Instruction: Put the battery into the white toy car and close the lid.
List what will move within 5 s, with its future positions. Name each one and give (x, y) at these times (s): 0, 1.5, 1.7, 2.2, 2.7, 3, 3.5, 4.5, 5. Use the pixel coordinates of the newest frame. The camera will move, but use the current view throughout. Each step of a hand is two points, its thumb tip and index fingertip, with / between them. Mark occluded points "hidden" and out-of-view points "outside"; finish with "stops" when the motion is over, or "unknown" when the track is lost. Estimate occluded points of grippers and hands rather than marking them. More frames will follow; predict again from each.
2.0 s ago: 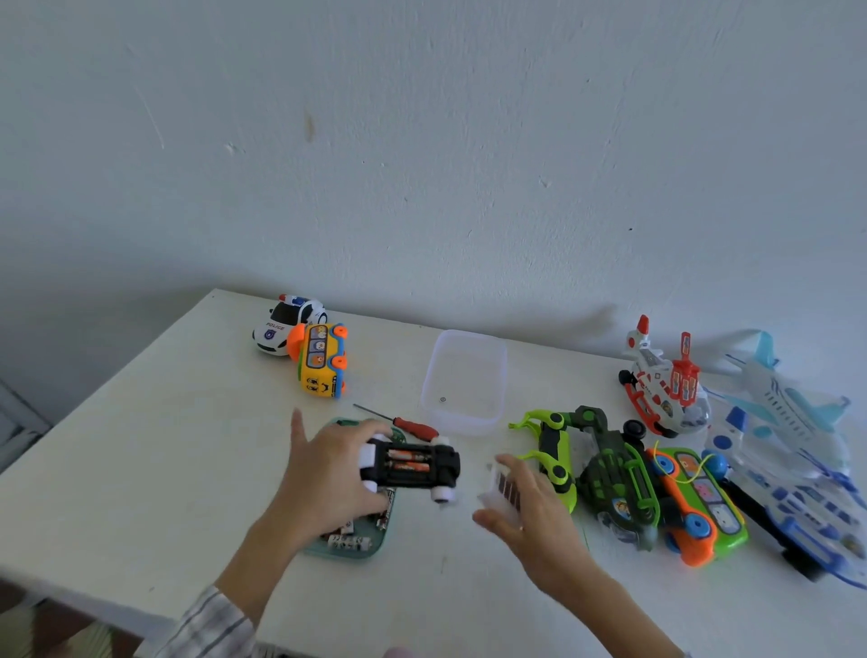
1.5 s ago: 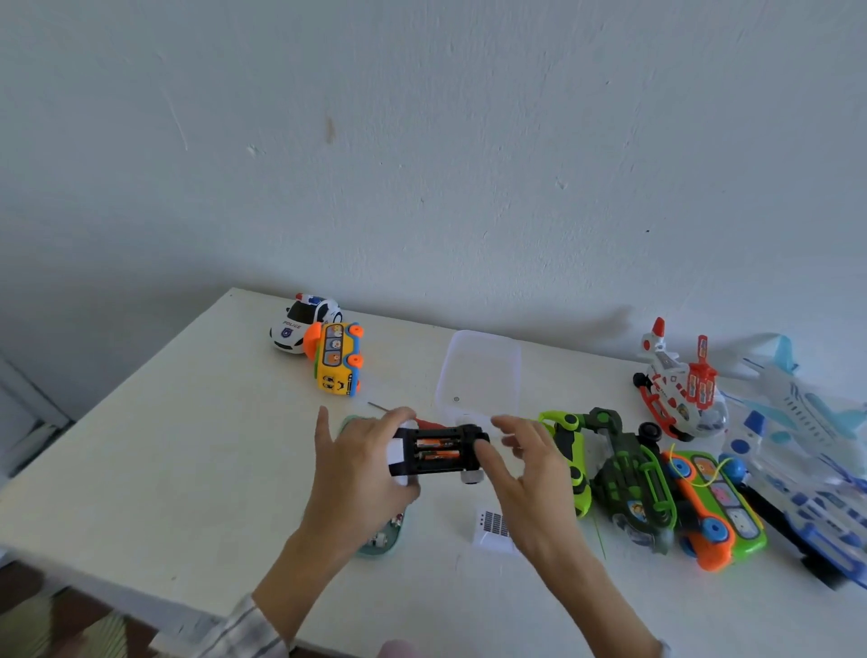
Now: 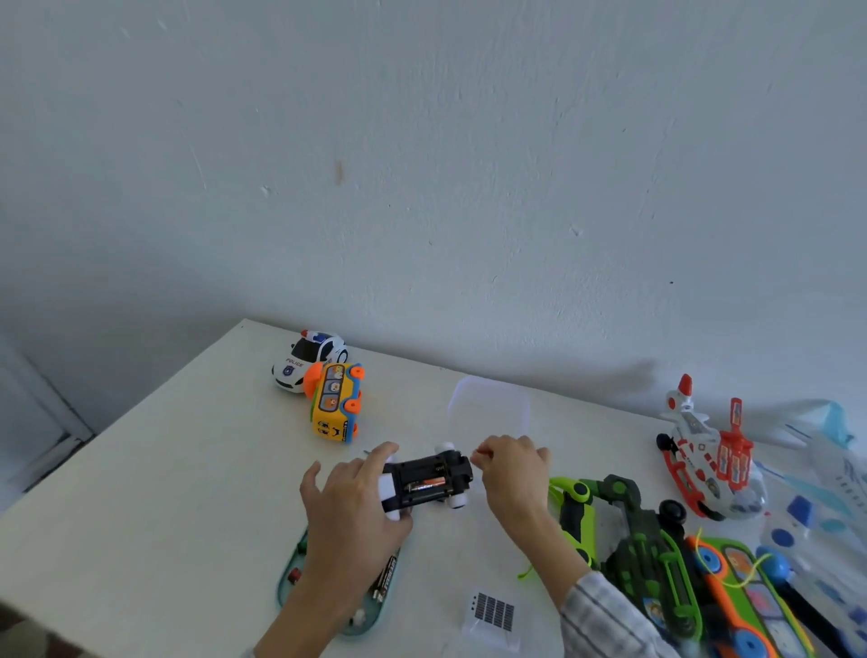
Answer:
white and black legged toy car: (425, 480) (447, 472) (414, 455) (332, 445) (321, 475) (325, 481) (313, 484) (344, 445) (343, 445)
orange and silver battery: (428, 483) (450, 484) (406, 466) (455, 467) (410, 455) stops
black and orange battery: hidden hidden hidden (365, 566) (365, 566) (365, 566) (368, 567) (338, 433) (329, 446)
left hand: (399, 535)/(393, 463) (450, 493)/(419, 458) (417, 484)/(390, 446) (329, 472)/(306, 432) (317, 501)/(299, 460) (312, 513)/(304, 468) (302, 509)/(295, 469) (348, 471)/(332, 431) (349, 463)/(336, 438)
right hand: (485, 449)/(477, 455) (468, 462)/(468, 473) (424, 462)/(430, 463) (469, 450)/(469, 453) (354, 572)/(374, 543) (355, 577)/(375, 533) (349, 574)/(375, 536) (364, 415)/(378, 425) (360, 422)/(369, 442)

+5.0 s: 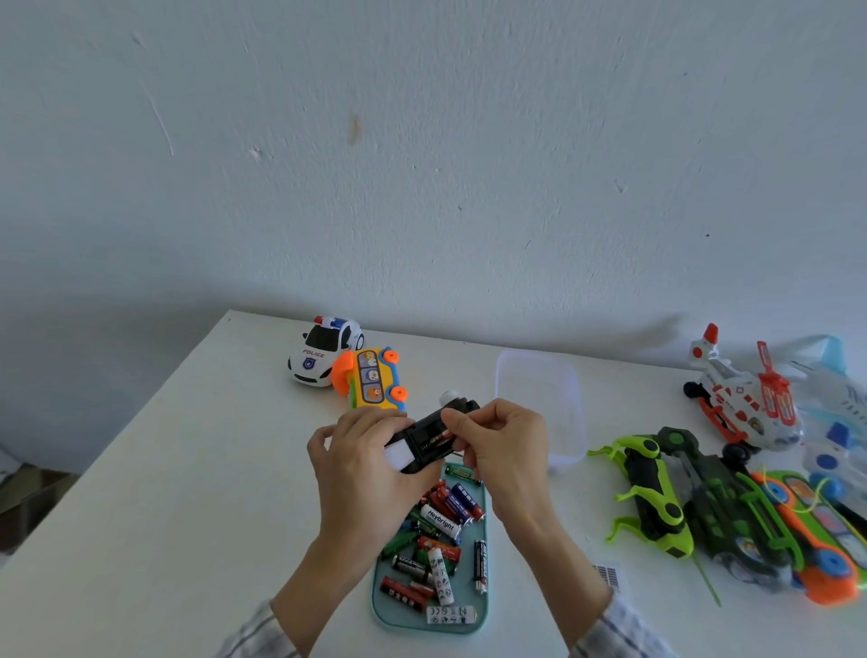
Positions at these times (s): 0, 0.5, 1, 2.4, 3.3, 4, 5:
white and black legged toy car: (428, 438) (424, 446) (381, 448) (374, 476) (400, 478) (418, 476) (442, 478)
black and orange battery: (435, 442) (428, 452) (381, 454) (377, 481) (403, 483) hidden hidden
small red and black battery: hidden hidden hidden hidden (478, 465) (428, 468) hidden
left hand: (443, 456)/(415, 431) (440, 466)/(413, 439) (391, 475)/(375, 454) (378, 502)/(361, 472) (404, 508)/(385, 467) (439, 491)/(419, 462) (459, 504)/(444, 458)
right hand: (446, 411)/(462, 431) (438, 414)/(454, 450) (451, 461)/(440, 472) (449, 569)/(447, 562) (479, 479)/(485, 467) (425, 468)/(422, 459) (428, 479)/(464, 430)

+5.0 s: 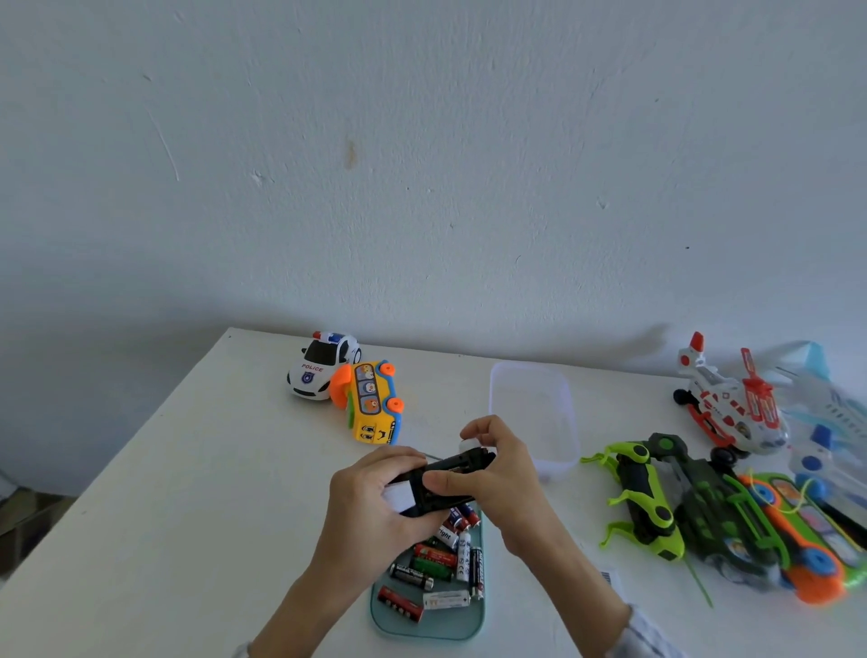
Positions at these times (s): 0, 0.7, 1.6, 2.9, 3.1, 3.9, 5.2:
white and black legged toy car: (436, 483) (454, 484) (456, 493) (449, 479) (445, 477) (473, 405) (437, 362)
white battery lid with black grid: (610, 582) (590, 577) (453, 456) (465, 451) (464, 451) (481, 375) (431, 337)
white toy police car: (321, 364) (321, 364) (321, 364) (321, 364) (321, 364) (321, 364) (323, 384)
left hand: (452, 508)/(438, 463) (455, 518)/(431, 484) (414, 454)/(406, 456) (443, 431)/(415, 452) (422, 430)/(410, 448) (480, 443)/(459, 414) (340, 373)/(328, 349)
right hand: (422, 485)/(457, 437) (580, 604)/(559, 543) (465, 457)/(448, 456) (436, 510)/(449, 464) (443, 488)/(455, 462) (483, 387)/(497, 382) (436, 350)/(444, 337)

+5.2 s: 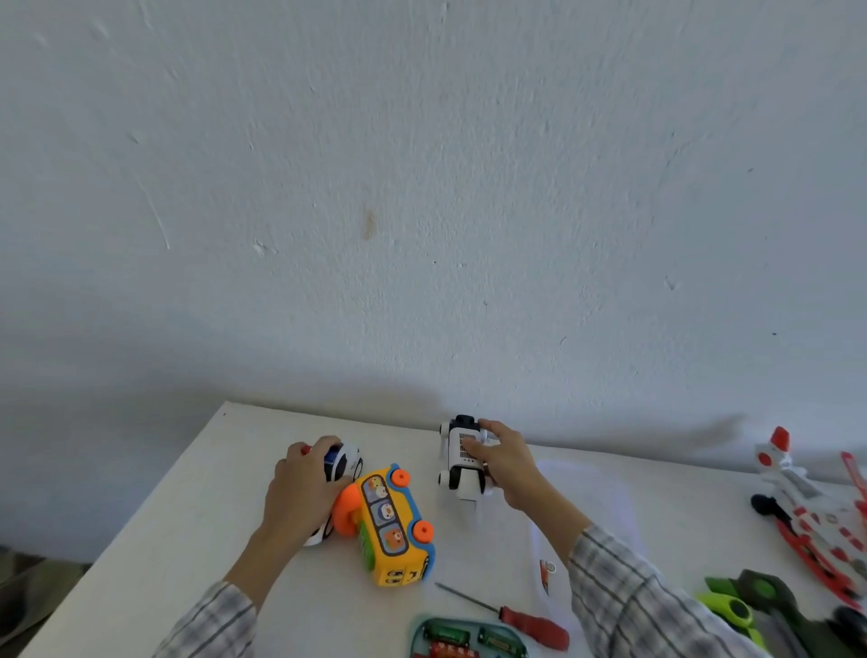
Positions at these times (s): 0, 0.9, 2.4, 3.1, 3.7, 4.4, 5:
white and black legged toy car: (465, 457) (439, 441) (426, 444) (425, 439) (422, 459) stops
white battery lid with black grid: (465, 448) (439, 429) (427, 435) (426, 427) (423, 448) stops
white toy police car: (329, 486) (279, 587) (292, 573) (292, 573) (292, 573) (292, 573) outside
yellow toy phone bus: (389, 525) (389, 525) (389, 525) (389, 525) (389, 525) (389, 525) (364, 589)
left hand: (350, 472)/(336, 440) (336, 548)/(305, 492) (393, 480)/(389, 480) (404, 467)/(405, 468) (382, 489)/(395, 497) (334, 498)/(328, 463) outside/(280, 636)
right hand: (464, 443)/(472, 424) (435, 425)/(454, 410) (425, 430)/(430, 411) (424, 444)/(439, 413) (422, 464)/(437, 435) (421, 522)/(431, 496) (366, 616)/(392, 559)

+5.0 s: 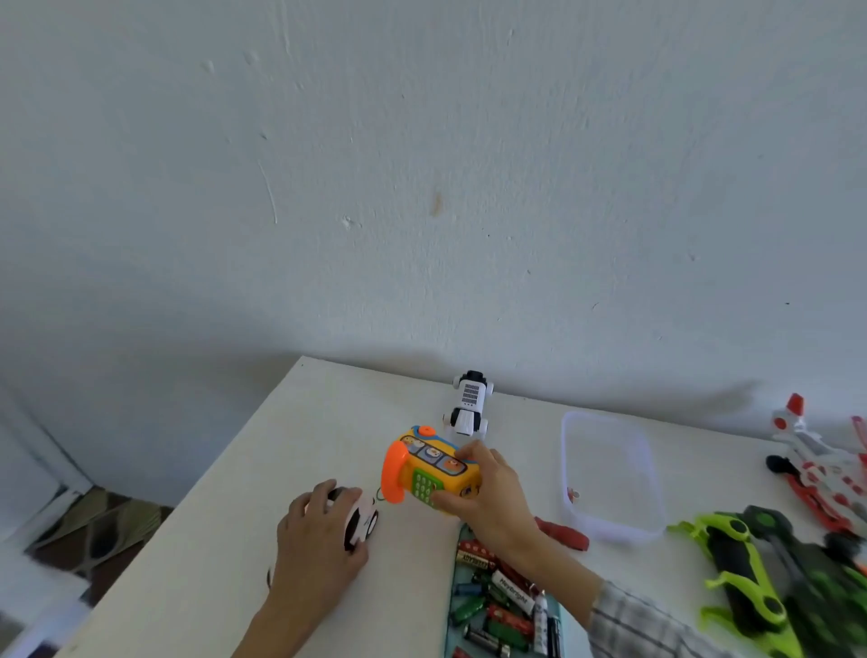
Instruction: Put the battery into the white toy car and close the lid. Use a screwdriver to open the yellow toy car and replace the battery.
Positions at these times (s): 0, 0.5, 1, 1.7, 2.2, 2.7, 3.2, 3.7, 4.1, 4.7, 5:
white toy police car: (339, 533) (324, 566) stops
yellow toy phone bus: (432, 468) (615, 556) (651, 608) (500, 556) (547, 569) (642, 549) (690, 564) (684, 601) (663, 606) (656, 593) (664, 590)
red-handled screwdriver: (558, 533) (558, 533) (558, 533) (553, 523) (641, 556) outside (803, 590) (798, 573) (775, 647) (765, 582) (849, 523)
yellow battery cover: hidden hidden hidden hidden hidden (767, 590) (823, 616) (808, 657) (755, 654) (723, 629) (731, 626)
left hand: (357, 574)/(360, 516) (519, 595)/(488, 510) outside/(657, 577) (534, 559)/(488, 508) (566, 560)/(564, 526) (673, 537)/(665, 528) (748, 535)/(720, 514) (789, 585)/(713, 563) (744, 580)/(669, 545) (741, 656)/(660, 535) (748, 656)/(664, 544)
right hand: (431, 496)/(450, 460) (633, 574)/(641, 531) (689, 581)/(683, 566) (588, 587)/(563, 558) (653, 566)/(647, 568) (859, 499)/(844, 542) (732, 604)/(726, 561) (744, 592)/(717, 532) (692, 587)/(682, 572) (725, 580)/(720, 555) (815, 490)/(810, 499)

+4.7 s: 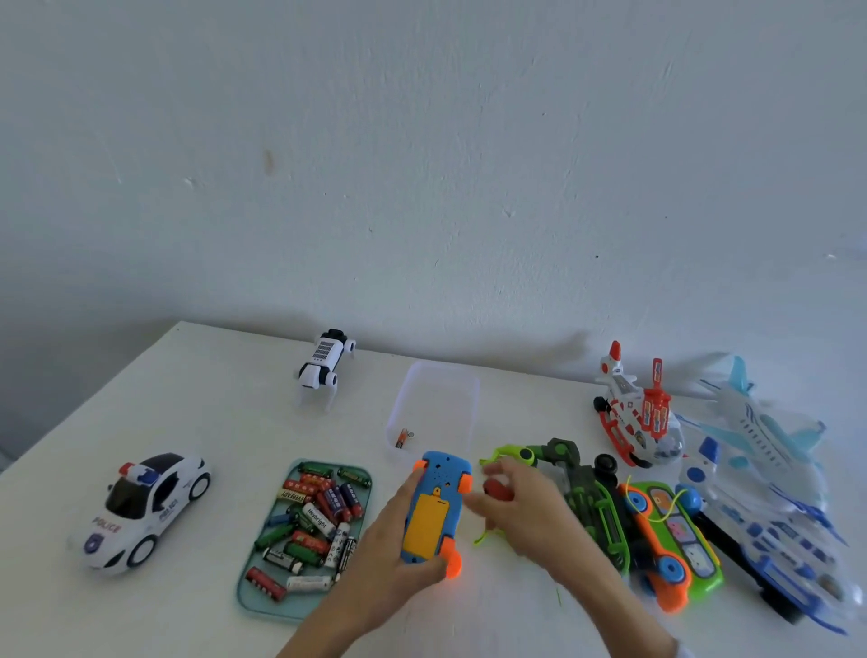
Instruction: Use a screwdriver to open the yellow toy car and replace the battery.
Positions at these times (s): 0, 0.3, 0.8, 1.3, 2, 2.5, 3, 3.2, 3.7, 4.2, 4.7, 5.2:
yellow toy phone bus: (433, 510) (444, 508) (446, 514) (447, 521) (453, 527) (450, 524) (434, 540) (439, 528) (431, 550) (402, 558) (459, 633) outside
red-handled screwdriver: (499, 491) (528, 433) (517, 456) (508, 455) (555, 442) (495, 496) (484, 491) (481, 488) (449, 498) (391, 505) (460, 480) (488, 467)
yellow battery cover: (425, 525) (435, 522) (439, 532) (439, 538) (444, 542) (440, 538) (427, 550) (429, 542) (299, 496) (230, 521) stops
left hand: (459, 549)/(428, 460) (466, 549)/(434, 467) (457, 536)/(440, 504) (458, 529)/(442, 503) (456, 538)/(444, 509) (451, 534)/(434, 507) (414, 517)/(412, 498) (467, 567)/(443, 503) (320, 502)/(312, 464) (353, 575)/(364, 460) (404, 589)/(435, 517) (424, 625)/(461, 550)
right hand: (465, 491)/(476, 474) (514, 409)/(510, 416) (515, 430)/(517, 433) (505, 432)/(511, 437) (528, 427)/(539, 451) (457, 516)/(469, 508) (448, 516)/(471, 514) (442, 510)/(462, 509) (434, 514)/(445, 506) (392, 513)/(387, 514) (424, 492)/(434, 482) (464, 455)/(466, 471)

